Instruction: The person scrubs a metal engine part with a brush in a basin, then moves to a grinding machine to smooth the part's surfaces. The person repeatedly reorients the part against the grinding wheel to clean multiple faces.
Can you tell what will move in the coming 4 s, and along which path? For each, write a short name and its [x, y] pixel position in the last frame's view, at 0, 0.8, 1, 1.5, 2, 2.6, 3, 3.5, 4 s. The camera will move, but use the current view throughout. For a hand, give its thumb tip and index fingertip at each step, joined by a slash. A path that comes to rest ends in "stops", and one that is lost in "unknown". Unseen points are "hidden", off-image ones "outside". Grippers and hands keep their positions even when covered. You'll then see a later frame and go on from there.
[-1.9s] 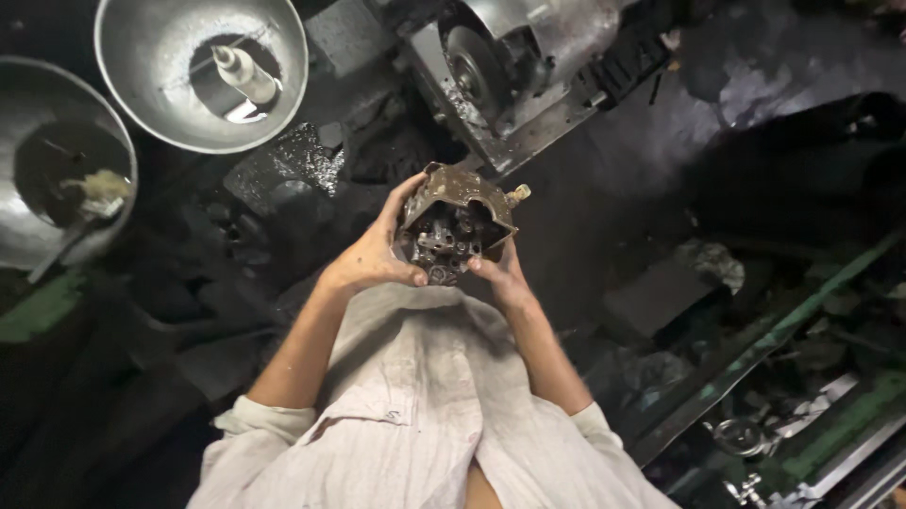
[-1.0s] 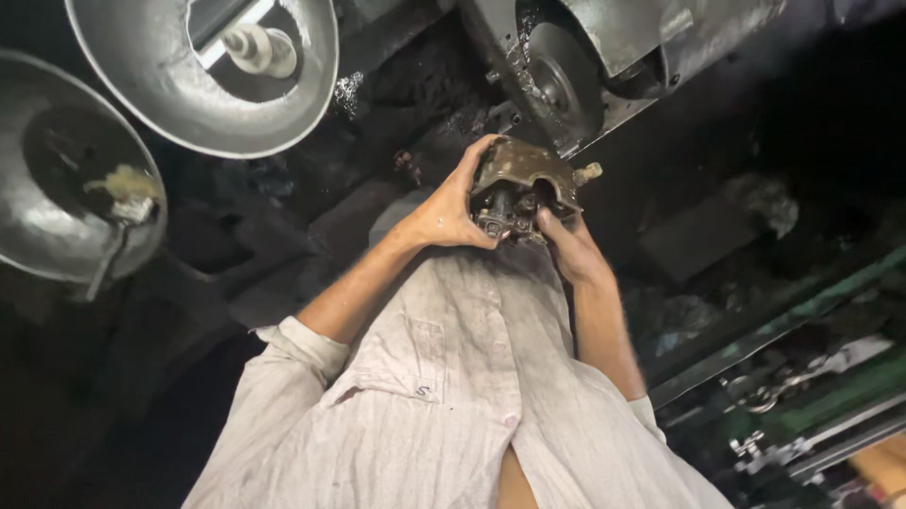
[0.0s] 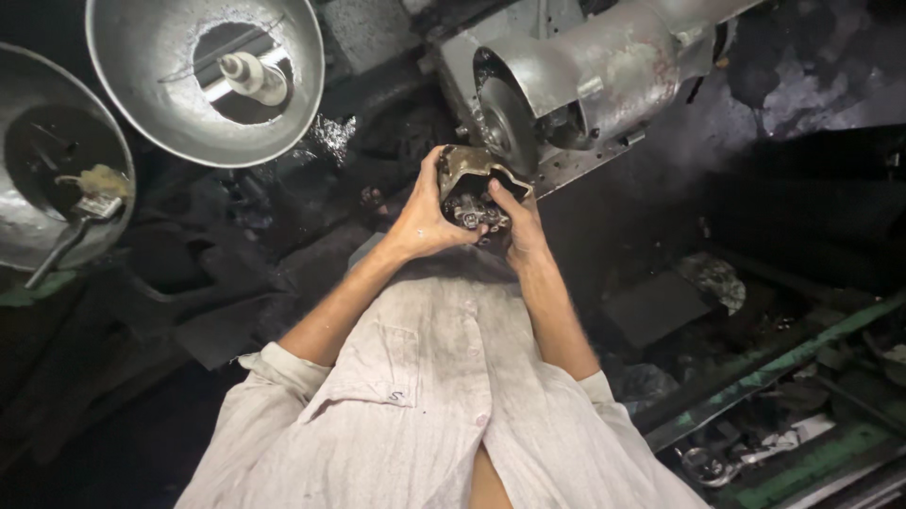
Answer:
metal engine cylinder head: [480, 194] [500, 207] [505, 212] [529, 248] [498, 222] [504, 212] [519, 229] [520, 246] [491, 201]
left hand: [484, 231]/[447, 145] [501, 249]/[462, 164] [511, 251]/[469, 168] [504, 297]/[507, 198] [494, 258]/[476, 182] [504, 246]/[476, 175] [513, 270]/[500, 189] [494, 292]/[503, 198] [488, 236]/[468, 148]
right hand: [493, 182]/[487, 168] [504, 203]/[523, 167] [511, 205]/[531, 168] [528, 269]/[576, 224] [538, 217]/[518, 202] [534, 206]/[515, 192] [555, 233]/[545, 215] [546, 259]/[563, 227] [522, 199]/[503, 186]

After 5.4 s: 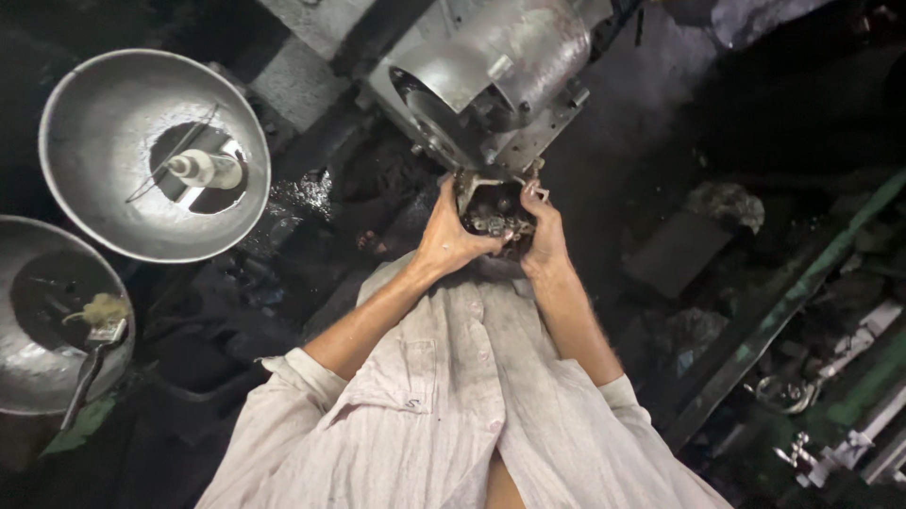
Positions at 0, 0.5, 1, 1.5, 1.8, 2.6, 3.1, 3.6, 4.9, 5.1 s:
metal engine cylinder head: [497, 211] [543, 241] [508, 230] [464, 212] [464, 210] [472, 209] [480, 211] [521, 235] [473, 217] [473, 218]
left hand: [502, 243]/[468, 174] [522, 295]/[514, 191] [486, 260]/[481, 198] [421, 223]/[451, 203] [423, 220]/[452, 200] [436, 217]/[461, 204] [443, 219]/[464, 197] [493, 264]/[500, 194] [447, 219]/[457, 197] [449, 220]/[460, 196]
right hand: [522, 191]/[506, 183] [566, 273]/[593, 216] [519, 251]/[544, 212] [469, 228]/[494, 196] [470, 226]/[497, 192] [479, 225]/[506, 193] [487, 226]/[516, 197] [525, 264]/[565, 226] [476, 232]/[504, 194] [473, 232]/[503, 191]

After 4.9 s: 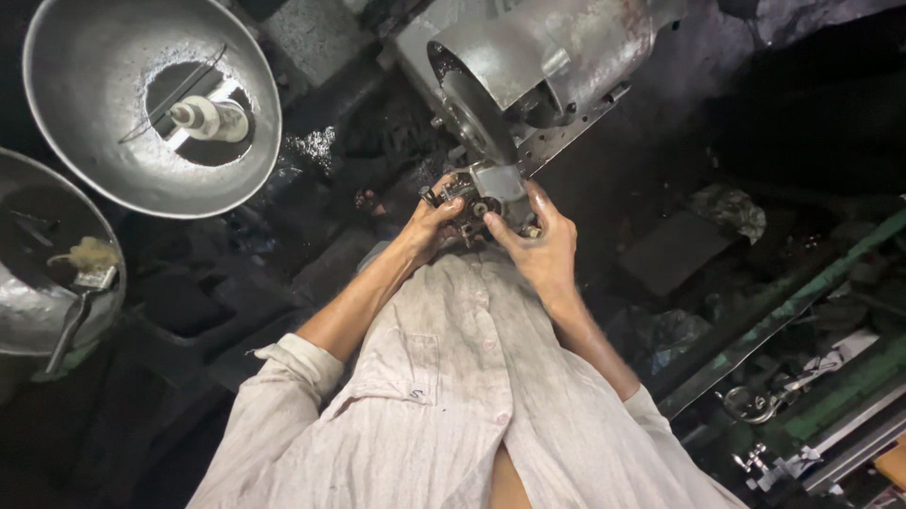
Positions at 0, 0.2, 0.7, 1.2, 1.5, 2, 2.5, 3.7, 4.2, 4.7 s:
metal engine cylinder head: [488, 202] [488, 204] [486, 224] [483, 200] [483, 198] [510, 190] [509, 193] [508, 180] [505, 212] [486, 187]
left hand: [461, 202]/[472, 177] [463, 203]/[476, 177] [473, 261]/[469, 191] [453, 197]/[466, 176] [458, 192]/[471, 166] [482, 181]/[502, 158] [487, 192]/[511, 171] [491, 177]/[510, 157] [485, 243]/[487, 180] [466, 199]/[462, 161]
right hand: [490, 220]/[524, 184] [487, 221]/[524, 181] [501, 260]/[528, 219] [492, 204]/[520, 177] [495, 202]/[521, 172] [519, 194]/[548, 159] [521, 191]/[547, 156] [519, 176]/[542, 141] [525, 238]/[548, 197] [505, 200]/[525, 165]

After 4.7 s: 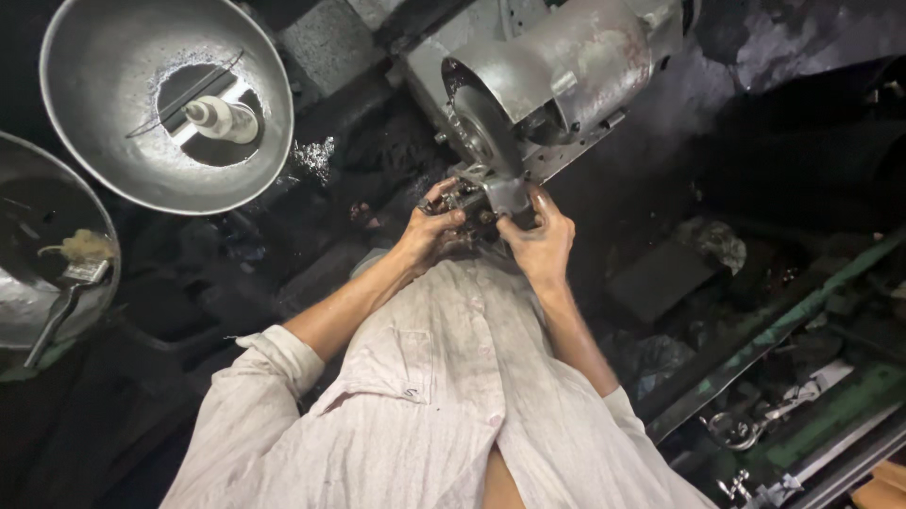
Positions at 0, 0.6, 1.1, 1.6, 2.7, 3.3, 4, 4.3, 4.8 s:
metal engine cylinder head: [486, 202] [520, 199] [530, 258] [531, 216] [491, 205] [511, 219] [506, 201] [491, 202] [499, 248]
left hand: [466, 213]/[463, 176] [499, 214]/[500, 166] [498, 294]/[505, 218] [510, 242]/[504, 186] [481, 234]/[466, 178] [494, 250]/[482, 187] [491, 220]/[478, 167] [477, 223]/[464, 174] [461, 280]/[463, 203]
right hand: [504, 215]/[525, 183] [540, 218]/[570, 177] [538, 281]/[583, 254] [551, 236]/[579, 202] [516, 225]/[536, 194] [531, 235]/[559, 209] [525, 217]/[550, 185] [513, 218]/[531, 186] [511, 272]/[545, 240]

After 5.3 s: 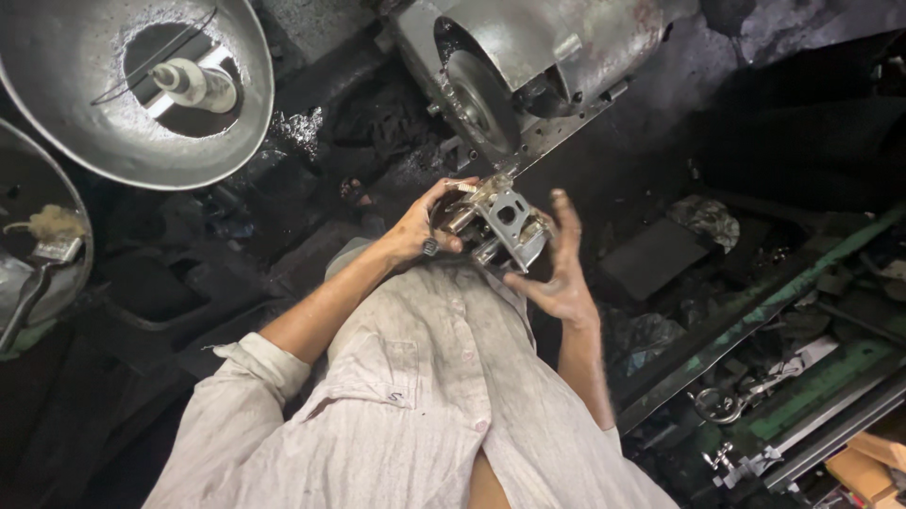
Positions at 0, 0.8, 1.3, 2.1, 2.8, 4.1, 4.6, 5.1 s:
metal engine cylinder head: [493, 226] [511, 187] [547, 225] [530, 241] [472, 225] [469, 179] [483, 199] [465, 182]
left hand: [464, 252]/[477, 187] [476, 192]/[483, 156] [507, 245]/[519, 191] [488, 255]/[528, 195] [455, 261]/[444, 177] [473, 183]/[449, 149] [491, 219]/[456, 157] [479, 203]/[438, 142]
right hand: [503, 280]/[552, 207] [511, 198]/[543, 165] [565, 224]/[575, 191] [610, 257]/[605, 183] [506, 231]/[516, 200] [494, 163]/[493, 154] [507, 185]/[517, 165] [491, 160]/[487, 152]

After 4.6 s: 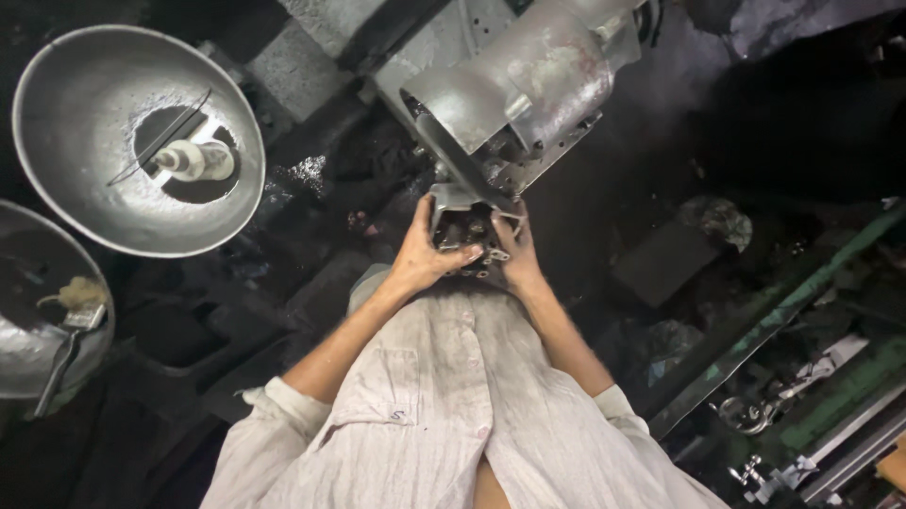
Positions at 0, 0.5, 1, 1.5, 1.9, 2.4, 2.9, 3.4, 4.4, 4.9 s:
metal engine cylinder head: [474, 230] [455, 217] [402, 262] [357, 261] [406, 240] [491, 259] [519, 208] [514, 198] [515, 220] [502, 208]
left hand: [481, 252]/[445, 194] [467, 240]/[424, 183] [333, 204]/[387, 213] [333, 215]/[376, 213] [343, 226]/[365, 200] [444, 275]/[452, 229] [486, 199]/[495, 184] [478, 198]/[483, 186] [488, 226]/[494, 204] [474, 199]/[498, 189]
right hand: [497, 214]/[506, 193] [478, 194]/[475, 185] [415, 236]/[412, 204] [381, 226]/[375, 175] [381, 303]/[460, 229] [489, 276]/[524, 233] [515, 222]/[557, 171] [514, 211]/[544, 162] [513, 244]/[551, 198] [495, 219]/[535, 169]

